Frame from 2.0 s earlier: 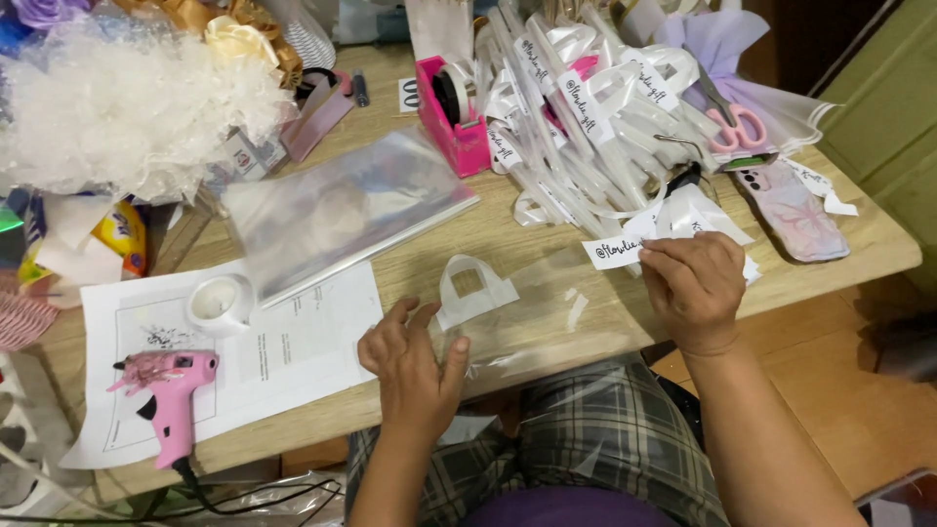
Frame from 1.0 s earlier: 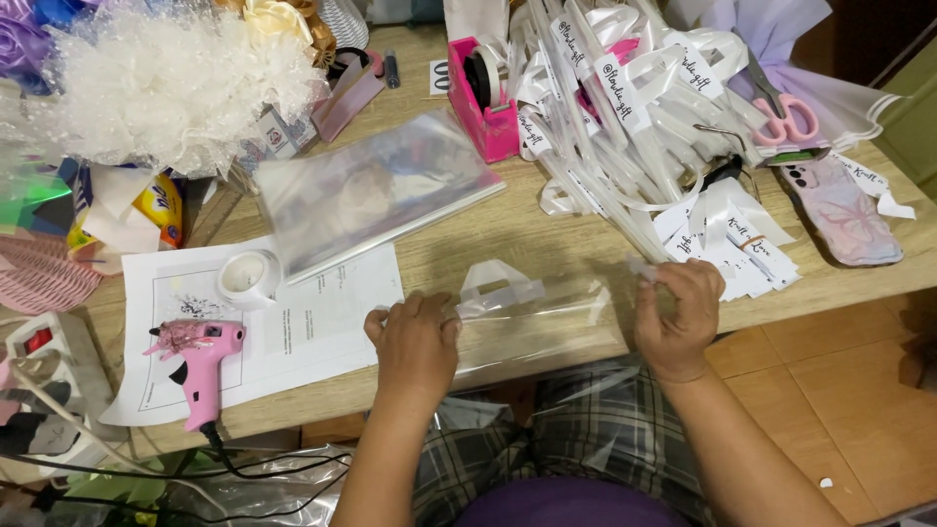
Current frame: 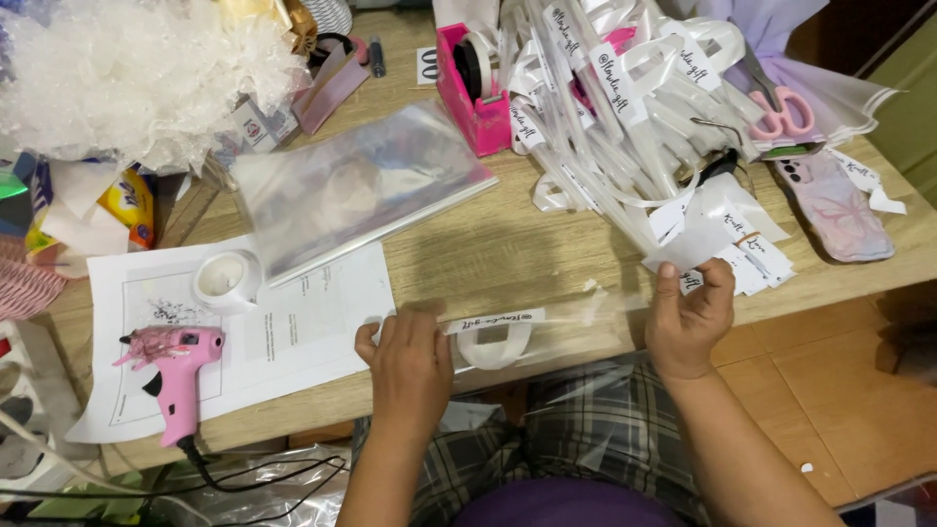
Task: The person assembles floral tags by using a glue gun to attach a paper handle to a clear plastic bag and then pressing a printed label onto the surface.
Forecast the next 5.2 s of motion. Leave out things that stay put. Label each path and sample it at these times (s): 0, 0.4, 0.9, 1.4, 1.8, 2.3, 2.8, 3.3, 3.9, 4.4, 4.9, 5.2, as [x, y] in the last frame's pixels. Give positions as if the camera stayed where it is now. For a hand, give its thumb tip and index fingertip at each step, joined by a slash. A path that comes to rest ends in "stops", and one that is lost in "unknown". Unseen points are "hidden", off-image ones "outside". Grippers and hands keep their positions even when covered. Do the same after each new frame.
clear plastic bag with white ribbon handle: [524, 331] [507, 319] stops
white @flowdie.gift label: [691, 246] [766, 167] [670, 225] stops
rubber-banded stack of labels: [747, 240] [745, 237] [743, 234] [742, 236] [748, 229] [798, 218] [828, 203] [700, 220] [542, 279] [526, 309] [538, 320] [540, 319]
white @flowdie.gift label: hidden hidden hidden hidden [713, 214] [735, 208] [745, 205] [769, 242] stops
left hand: [439, 327]/[439, 331] [441, 325]/[418, 284] [437, 322]/[418, 286] [433, 320]/[415, 285] [434, 320]/[413, 283] [433, 319]/[412, 282] [431, 321]/[410, 284] [421, 323]/[416, 294] [483, 327]/[478, 305] [516, 318]/[500, 271] [526, 330]/[511, 271] [532, 333]/[517, 269]
right hand: [672, 266]/[690, 262] [749, 204]/[775, 208] [762, 235]/[773, 241] [754, 244]/[764, 243] [756, 244]/[766, 224] [815, 229]/[814, 211] [856, 220]/[854, 199] [733, 250]/[761, 227] [571, 296]/[583, 271] [546, 326]/[567, 288] [539, 306]/[551, 257] [548, 310]/[559, 283]

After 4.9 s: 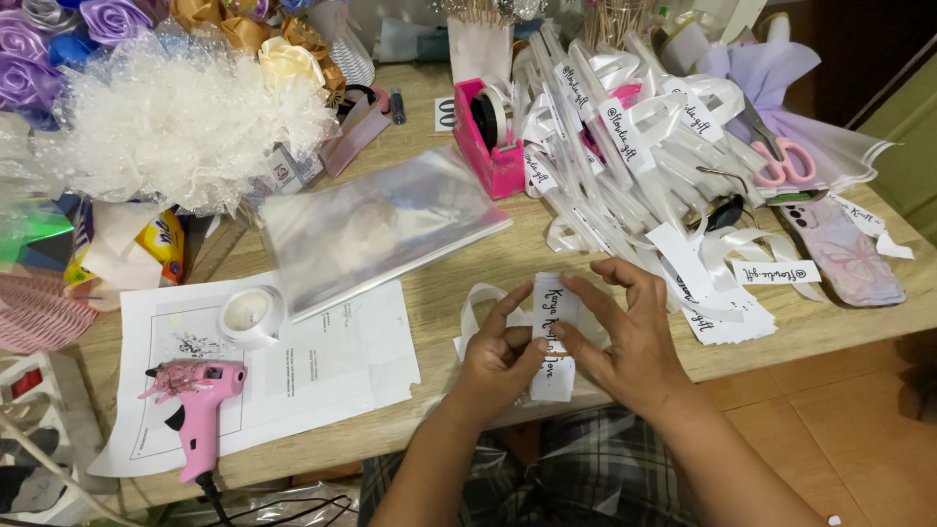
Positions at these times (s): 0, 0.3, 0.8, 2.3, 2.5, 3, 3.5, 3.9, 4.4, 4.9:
rubber-banded stack of labels: [553, 337] [555, 336] [556, 334] [547, 322] [551, 319] [551, 339] [539, 354] [543, 351] [536, 353] [515, 335]
white Karya Kraft n' Love label: hidden hidden hidden [545, 316] [547, 318] [550, 321] [551, 331] [562, 337] [677, 291] hidden
left hand: [541, 348]/[526, 292] [547, 351]/[532, 289] [548, 346]/[537, 287] [538, 335]/[524, 280] [546, 342]/[531, 282] [550, 350]/[539, 291] [553, 368]/[550, 297] [557, 364]/[563, 302] [552, 367]/[552, 299] [528, 345]/[518, 280]
right hand: [554, 323]/[565, 276] [563, 328]/[573, 301] [553, 341]/[566, 319] [551, 374]/[549, 361] [564, 384]/[554, 347] [563, 338]/[583, 290] [554, 341]/[576, 290] [559, 341]/[586, 287] [690, 285]/[711, 238] [527, 380]/[522, 358]

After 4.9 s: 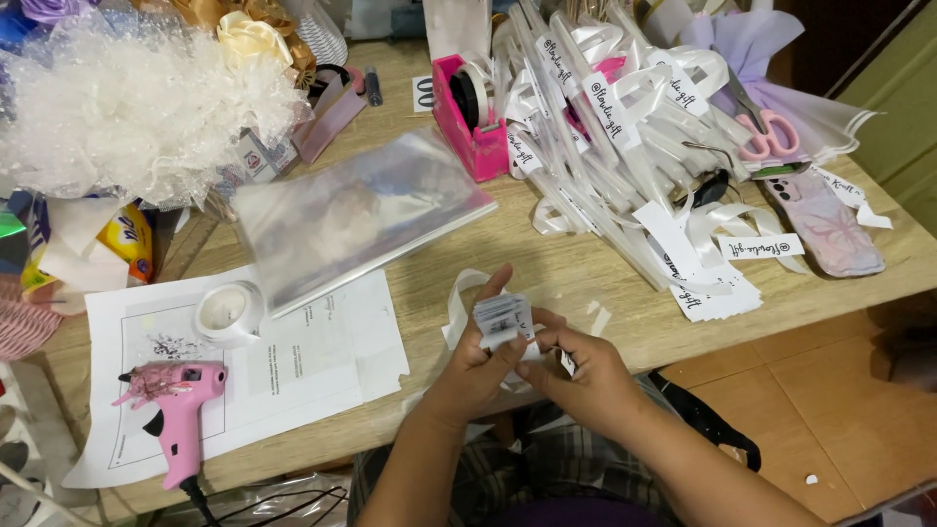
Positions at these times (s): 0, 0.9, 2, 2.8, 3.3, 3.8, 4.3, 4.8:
rubber-banded stack of labels: [509, 328] [742, 255] [750, 262] stops
white Karya Kraft n' Love label: hidden hidden [590, 316] [534, 371] [489, 325] [485, 325] stops
left hand: [523, 337]/[510, 269] [481, 342]/[465, 272] [461, 370]/[452, 339] [495, 359]/[490, 359] [451, 344]/[440, 338] [451, 346]/[458, 340] [452, 354]/[459, 338] [508, 362]/[484, 329]
right hand: [522, 372]/[516, 350] [756, 271]/[779, 262] [598, 319]/[566, 276] [527, 348]/[506, 287] [526, 321]/[527, 282] [525, 313]/[521, 301] [522, 320]/[507, 308] [522, 341]/[511, 318]

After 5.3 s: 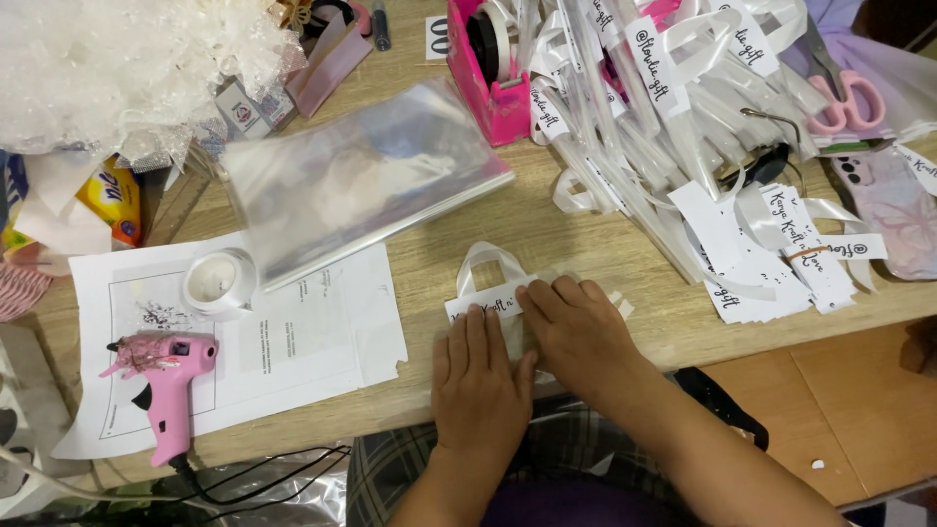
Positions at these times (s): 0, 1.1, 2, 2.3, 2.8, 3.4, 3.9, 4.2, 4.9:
right hand: [533, 338]/[521, 288] [538, 329]/[523, 303] [550, 313]/[526, 301] [552, 323]/[528, 299] [540, 321]/[529, 292] [558, 316]/[533, 292] [545, 277]/[535, 240] [537, 69]/[543, 64] [513, 84]/[514, 87]

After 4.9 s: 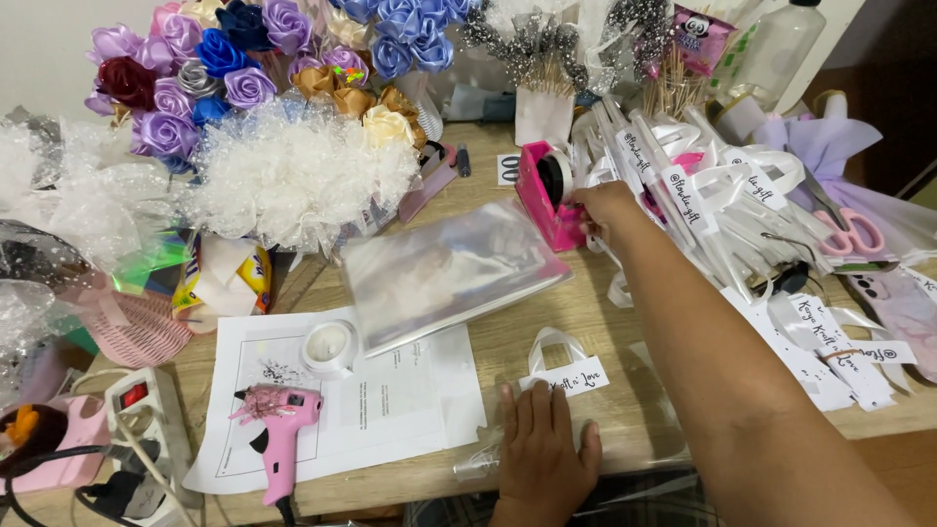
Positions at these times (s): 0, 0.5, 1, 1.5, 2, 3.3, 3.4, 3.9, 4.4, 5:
white Karya Kraft n' Love label: [564, 379] [564, 381] [563, 379] [563, 379] [563, 378] [579, 378] [581, 377] [586, 376] stops
left hand: [592, 424]/[560, 389] [592, 425]/[559, 392] [589, 423]/[557, 389] [589, 423]/[556, 389] [589, 422]/[558, 388] [581, 412]/[568, 384] [575, 408]/[568, 385] [590, 390]/[588, 370] [609, 380]/[604, 373] [609, 378]/[600, 362]
right hand: [570, 203]/[570, 205] [578, 195]/[563, 205] [579, 207]/[571, 213] [573, 214]/[571, 214] [573, 217]/[570, 215] [629, 382]/[614, 349] [630, 386]/[614, 353] [627, 387]/[609, 359] stops

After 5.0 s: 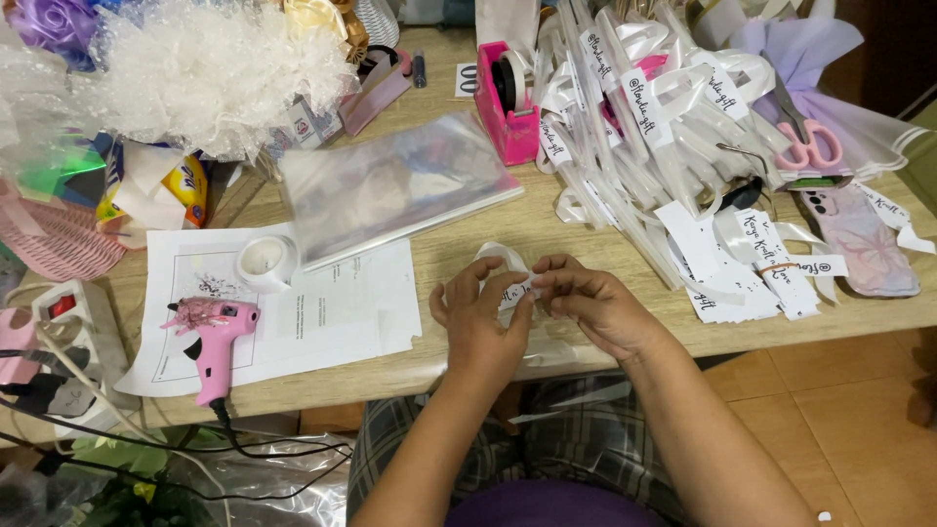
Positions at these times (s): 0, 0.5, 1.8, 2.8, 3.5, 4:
left hand: [531, 297]/[523, 281] [538, 299]/[525, 291] [533, 295]/[528, 293] [539, 296]/[528, 287] [538, 302]/[538, 307] [536, 301]/[538, 301]

